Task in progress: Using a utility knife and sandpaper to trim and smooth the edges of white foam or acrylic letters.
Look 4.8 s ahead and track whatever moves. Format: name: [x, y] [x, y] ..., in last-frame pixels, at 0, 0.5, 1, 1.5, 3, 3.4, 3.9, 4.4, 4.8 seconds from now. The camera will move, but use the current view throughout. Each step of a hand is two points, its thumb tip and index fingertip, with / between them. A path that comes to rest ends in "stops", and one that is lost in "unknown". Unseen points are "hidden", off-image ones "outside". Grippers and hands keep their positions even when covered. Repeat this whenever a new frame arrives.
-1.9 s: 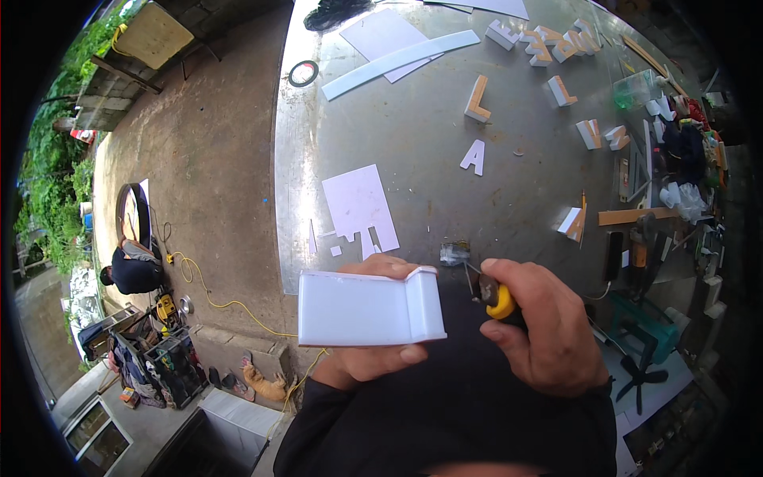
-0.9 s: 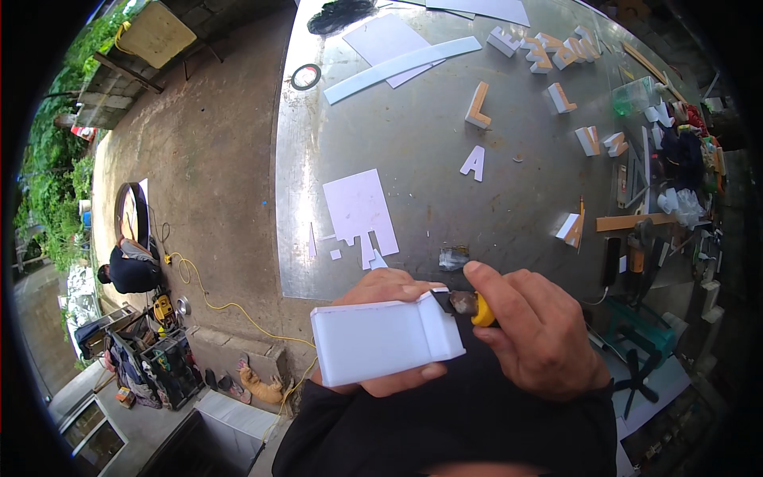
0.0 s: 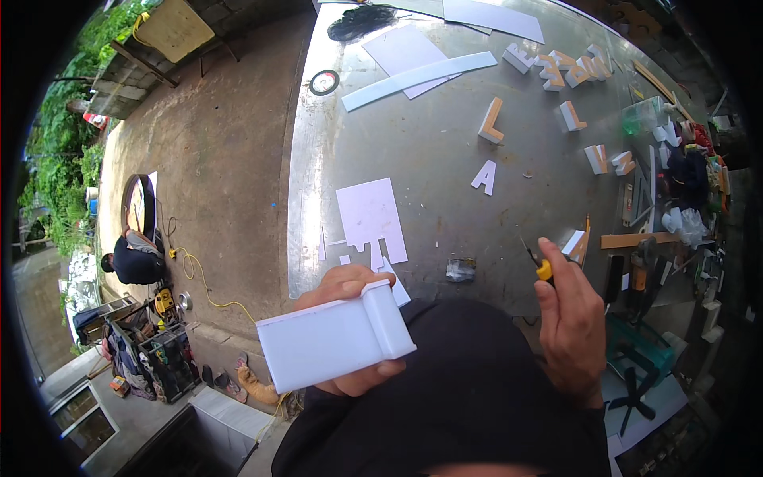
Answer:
white 3D letter T with orange face: [336, 339] [370, 295] [402, 308] [401, 301] [360, 323] [371, 312] [362, 324] [374, 315] [377, 324]
yellow and black utility knife: [542, 268] [533, 276] [494, 266] [495, 267] [469, 258] [463, 305] [462, 275] [469, 299] [468, 309]
left hand: [405, 359]/[356, 273] [382, 360]/[413, 272] [428, 360]/[435, 278] [423, 356]/[433, 274] [400, 384]/[403, 274] [414, 368]/[405, 263] [415, 388]/[407, 277] [424, 378]/[421, 270] [426, 380]/[420, 276]
right hand: [531, 286]/[537, 242] [502, 299]/[500, 268] [467, 289]/[461, 282] [472, 294]/[465, 283] [458, 291]/[474, 225] [449, 332]/[461, 248] [453, 307]/[466, 236] [454, 331]/[466, 250] [453, 341]/[467, 257]

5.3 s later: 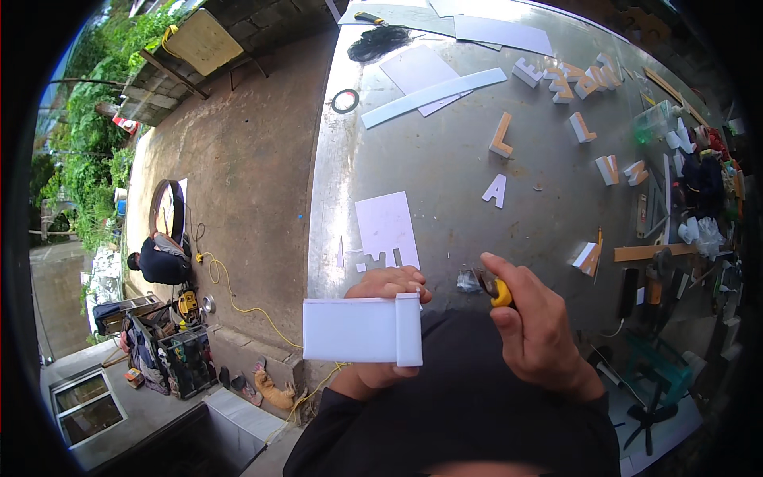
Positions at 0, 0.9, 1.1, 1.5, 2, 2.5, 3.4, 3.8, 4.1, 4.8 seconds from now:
white 3D letter T with orange face: [364, 329] [419, 351] [421, 349] [405, 333] [403, 310] [415, 305] [417, 306] [416, 303] [417, 299] [424, 310]
yellow and black utility knife: [497, 291] [532, 294] [536, 301] [550, 304] [540, 287] [493, 317] [487, 317] [487, 312] [489, 301] [497, 330]
left hand: [417, 380]/[400, 283] [462, 388]/[449, 309] [464, 385]/[448, 305] [441, 388]/[445, 300] [427, 359]/[440, 282] [382, 344]/[446, 281] [374, 350]/[451, 288] [376, 340]/[451, 284] [377, 333]/[448, 277] [364, 365]/[454, 303]
right hand: [482, 316]/[492, 256] [489, 327]/[480, 312] [491, 324]/[483, 314] [501, 320]/[501, 313] [528, 311]/[524, 264] [471, 339]/[491, 283] [473, 333]/[489, 281] [473, 329]/[491, 277] [476, 317]/[494, 265] [485, 348]/[499, 290]

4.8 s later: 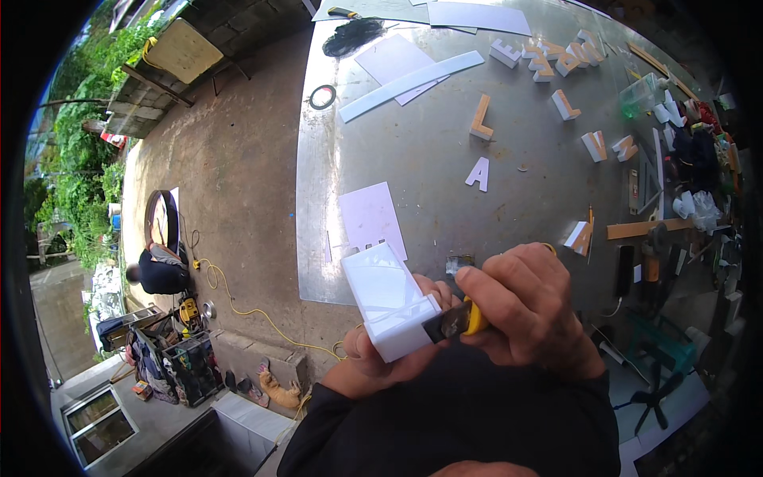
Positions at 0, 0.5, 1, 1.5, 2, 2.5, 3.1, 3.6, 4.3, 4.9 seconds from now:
white 3D letter T with orange face: [389, 302] [380, 323] [391, 298] [385, 299] [377, 291] [387, 302] [409, 306] [418, 304] [418, 287] [379, 245]
yellow and black utility knife: [465, 318] [475, 265] [470, 318] [466, 317] [504, 279] [470, 312] [525, 273] [555, 243] [531, 279] [546, 256]
left hand: [331, 359]/[421, 293] [337, 377]/[423, 319] [358, 354]/[428, 290] [350, 354]/[421, 290] [337, 344]/[421, 288] [352, 360]/[426, 301] [435, 360]/[440, 283] [452, 359]/[445, 280] [443, 339]/[445, 271] [356, 274]/[394, 212]
right hand: [454, 338]/[464, 276] [471, 294]/[482, 242] [461, 343]/[469, 283] [458, 339]/[467, 278] [495, 291]/[507, 238] [460, 334]/[471, 276] [477, 295]/[474, 286] [509, 254]/[508, 241] [479, 296]/[484, 280] [498, 272]/[517, 257]

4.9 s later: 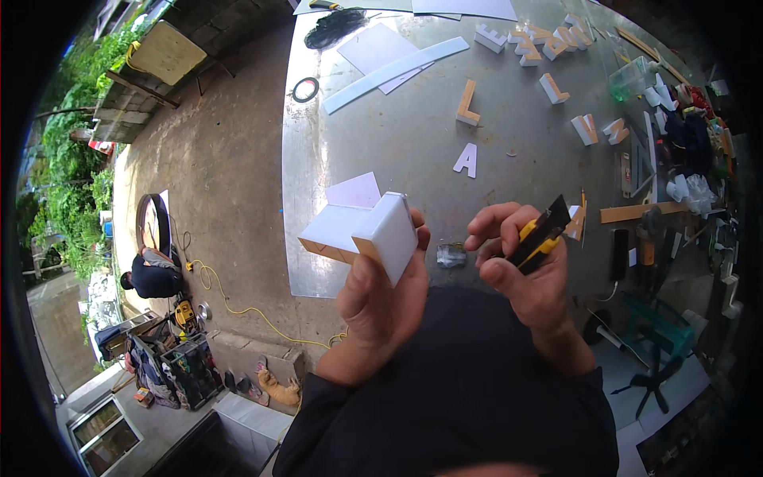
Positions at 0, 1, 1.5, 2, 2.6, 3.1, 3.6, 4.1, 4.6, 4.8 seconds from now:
white 3D letter T with orange face: [361, 235] [437, 266] [441, 278] [432, 289] [427, 262] [421, 301] [425, 288] [411, 289] [421, 290] [429, 277]
yellow and black utility knife: [538, 240] [522, 210] [515, 216] [505, 227] [479, 234] [538, 263] [529, 287] [551, 239] [549, 245] [549, 275]
left hand: [337, 266]/[376, 200] [359, 279]/[400, 246] [415, 329]/[407, 266] [408, 335]/[392, 279] [430, 288]/[425, 243] [396, 332]/[435, 282] [402, 322]/[442, 272] [393, 338]/[417, 275] [408, 351]/[425, 276] [381, 299]/[453, 278]
right hand: [488, 258]/[508, 242] [497, 268]/[505, 218] [501, 265]/[501, 224] [495, 269]/[493, 230] [444, 277]/[463, 240] [479, 308]/[513, 265] [469, 302]/[503, 283] [543, 241]/[547, 234] [518, 263]/[536, 244] [482, 314]/[522, 271]

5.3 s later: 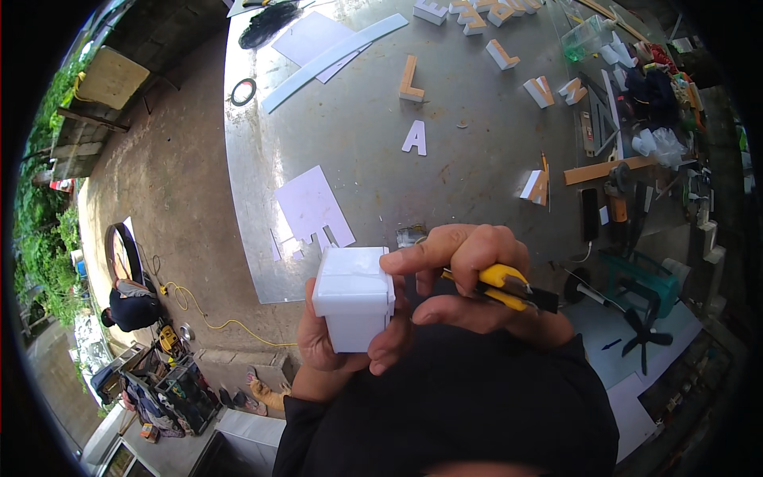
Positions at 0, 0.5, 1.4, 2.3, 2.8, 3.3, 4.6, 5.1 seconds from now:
white 3D letter T with orange face: [354, 296] [341, 298] [360, 296] [392, 222] [351, 208] [370, 206] stops
flat white foam letter T: hidden [373, 291] [395, 283] [443, 217] [519, 257] [524, 234] [401, 271] [398, 284]
yellow and black utility knife: [507, 286] [509, 250] [486, 229] [487, 203] [544, 212] [545, 188] [477, 175] [488, 183]
left hand: [284, 278]/[391, 275] [272, 291]/[383, 308] [310, 321]/[363, 248] [401, 224]/[405, 214] [360, 214]/[338, 214] [506, 256]/[492, 235] [411, 270]/[383, 243] [407, 283]/[396, 274]
right hand: [421, 324]/[465, 282] [433, 327]/[477, 251] [426, 320]/[463, 253] [458, 210]/[476, 194] [557, 249]/[532, 214] [553, 227]/[531, 193] [472, 195]/[476, 173] [410, 245]/[404, 225]

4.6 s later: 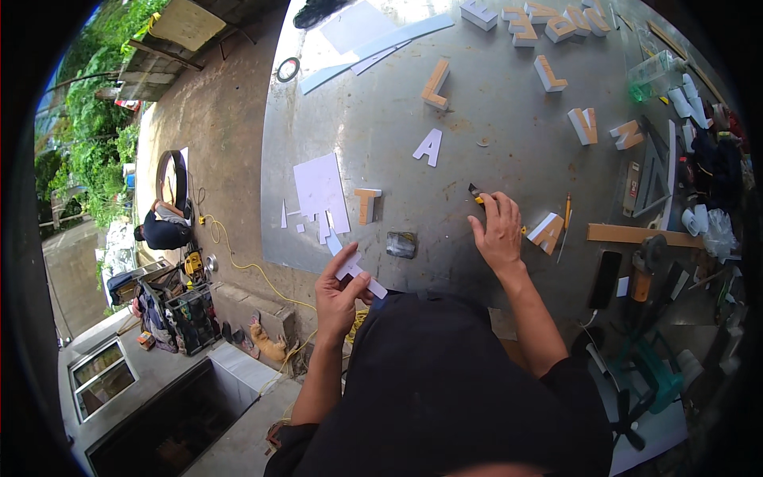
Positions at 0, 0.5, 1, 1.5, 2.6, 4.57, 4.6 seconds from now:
flat white foam letter T: [359, 273] [332, 284] [282, 270] [260, 279] [245, 301] [219, 281] [217, 279]
yellow and black utility knife: [483, 200] [492, 213] stops
folded gray sandpaper: [402, 244] [388, 245] [278, 270] [171, 318] [152, 342] [174, 310] [171, 309]
left hand: [367, 275]/[353, 243] [339, 287]/[333, 276] [287, 281]/[285, 267] [271, 281]/[256, 272] [257, 288]/[229, 295] [225, 286]/[218, 274] [222, 287]/[216, 274]
right hand: [474, 219]/[483, 198] [404, 249]/[402, 230] [361, 240]/[356, 224] [290, 282]/[266, 256] [262, 302]/[229, 280] [284, 277]/[256, 246] [285, 275]/[260, 242]

